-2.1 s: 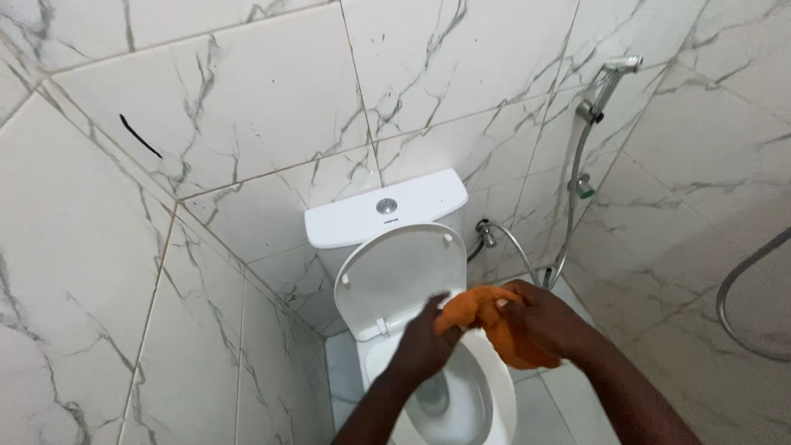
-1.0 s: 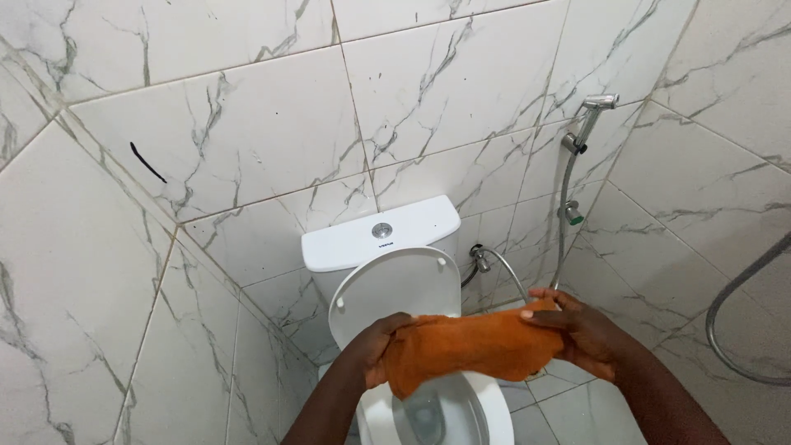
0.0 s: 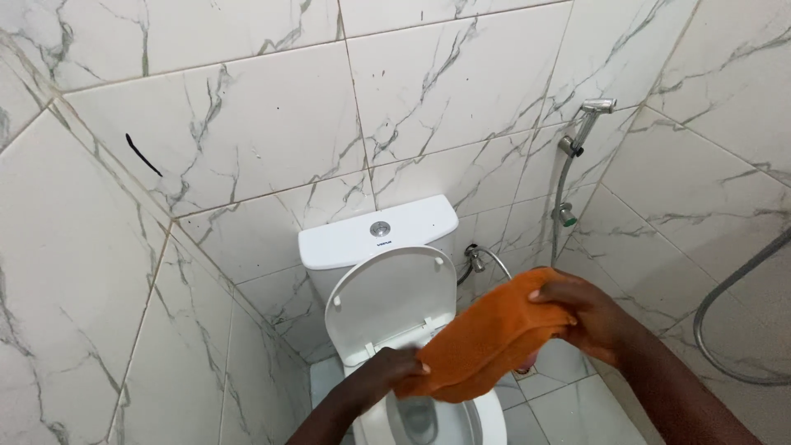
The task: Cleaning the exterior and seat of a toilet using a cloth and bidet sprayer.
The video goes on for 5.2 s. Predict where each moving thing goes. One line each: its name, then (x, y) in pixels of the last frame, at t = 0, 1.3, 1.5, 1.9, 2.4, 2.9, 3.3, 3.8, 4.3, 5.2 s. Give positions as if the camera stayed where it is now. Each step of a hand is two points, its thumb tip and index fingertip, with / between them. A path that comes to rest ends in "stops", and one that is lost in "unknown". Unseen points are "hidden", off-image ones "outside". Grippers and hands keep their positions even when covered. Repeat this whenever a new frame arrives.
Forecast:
orange cloth: (488, 337) (473, 408) (471, 403) (462, 385) (466, 347) (451, 346) (442, 345) (423, 346) (366, 392) outside
left hand: (424, 366)/(434, 365) (464, 378)/(463, 380) (413, 324)/(410, 310) (398, 248)/(395, 205) (403, 250)/(400, 224) (405, 254)/(413, 237) (406, 252)/(415, 242) (406, 257)/(414, 244) (408, 253)/(415, 240) (413, 251)/(418, 237)
right hand: (538, 295)/(521, 289) (480, 391)/(476, 394) (487, 397)/(483, 395) (478, 385)/(472, 386) (460, 368)/(467, 337) (443, 366)/(453, 349) (427, 364)/(436, 348) (410, 356)/(409, 348) (369, 417)/(366, 395) outside

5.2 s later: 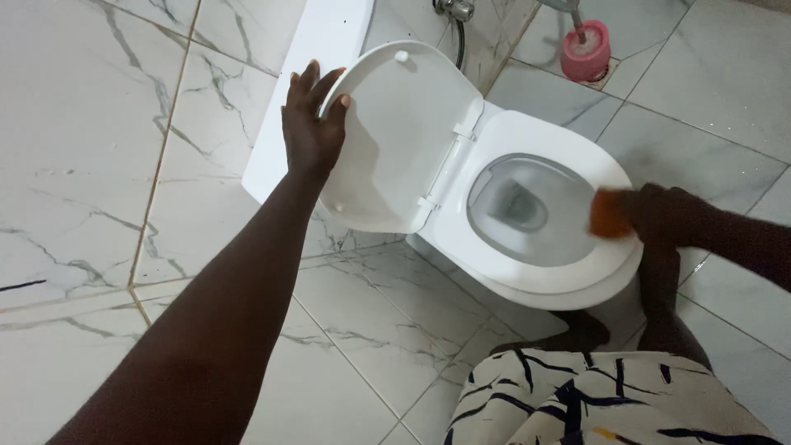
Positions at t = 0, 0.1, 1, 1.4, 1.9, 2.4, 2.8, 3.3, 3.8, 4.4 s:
orange cloth: (609, 213) (592, 193) (544, 148) (629, 220) (527, 222) (524, 138) (488, 137) (443, 236) (569, 303) (650, 270)
right hand: (623, 247)/(595, 220) (587, 206)/(563, 185) (564, 167)/(548, 147) (616, 259)/(617, 239) (531, 251)/(545, 235) (514, 154)/(538, 122) (487, 155)/(501, 146) (458, 241)/(453, 230) (559, 297)/(560, 287) (645, 262)/(630, 247)

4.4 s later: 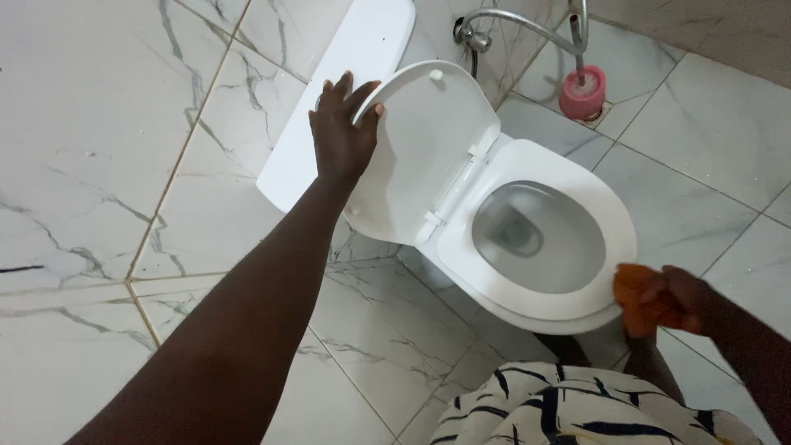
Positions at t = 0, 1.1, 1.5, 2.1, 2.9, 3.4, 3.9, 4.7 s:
orange cloth: (645, 298) (656, 282) (581, 223) (435, 157) (535, 218) (471, 144) (412, 72) (446, 83)
white toilet seat ring: (539, 232) (533, 233) (489, 217) (410, 165) (407, 156) (414, 161) (409, 158) (409, 155)
left hand: (384, 104)/(376, 84) (381, 105)/(377, 83) (385, 110)/(379, 96) (366, 105)/(389, 104) (372, 124)/(362, 84) (380, 126)/(364, 91) (386, 110)/(378, 72) (384, 105)/(376, 71)
right hand: (642, 290)/(626, 275) (656, 276)/(616, 258) (599, 219)/(559, 216) (427, 128)/(412, 115) (540, 218)/(516, 207) (483, 130)/(481, 132) (415, 120)/(402, 58) (445, 85)/(458, 48)

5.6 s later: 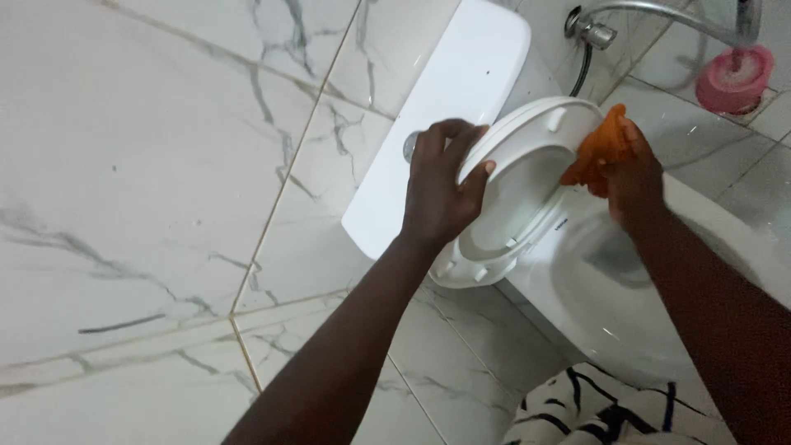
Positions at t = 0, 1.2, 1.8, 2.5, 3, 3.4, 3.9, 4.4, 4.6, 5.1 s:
orange cloth: (601, 152) (616, 149) (529, 181) (461, 281) (473, 281) (504, 279) (526, 255) (601, 169) (587, 174) (588, 172)
white toilet seat ring: (517, 198) (519, 206) (506, 214) (505, 212) (503, 209) (508, 214) stops
left hand: (493, 165)/(487, 126) (496, 170)/(491, 131) (493, 149)/(487, 128) (492, 153)/(486, 131) (491, 156)/(485, 133) (492, 161)/(485, 139) stops
right hand: (618, 135)/(607, 129) (605, 159)/(623, 161) (537, 172)/(549, 145) (453, 281)/(468, 259) (481, 272)/(467, 278) (506, 255)/(499, 258) (519, 259)/(525, 248) (566, 202)/(589, 193) (558, 193)/(593, 180) (585, 174)/(601, 165)

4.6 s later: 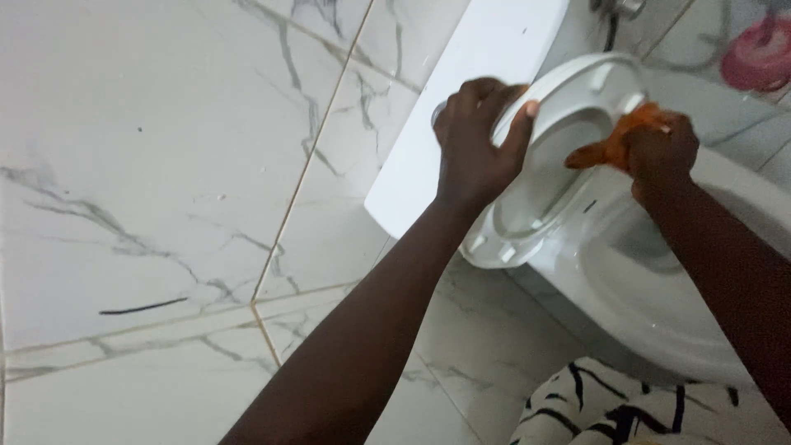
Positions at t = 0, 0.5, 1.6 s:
orange cloth: (620, 138) (622, 136) (503, 284)
right hand: (589, 162)/(627, 145) (618, 138)/(636, 127) (513, 261)/(512, 273)

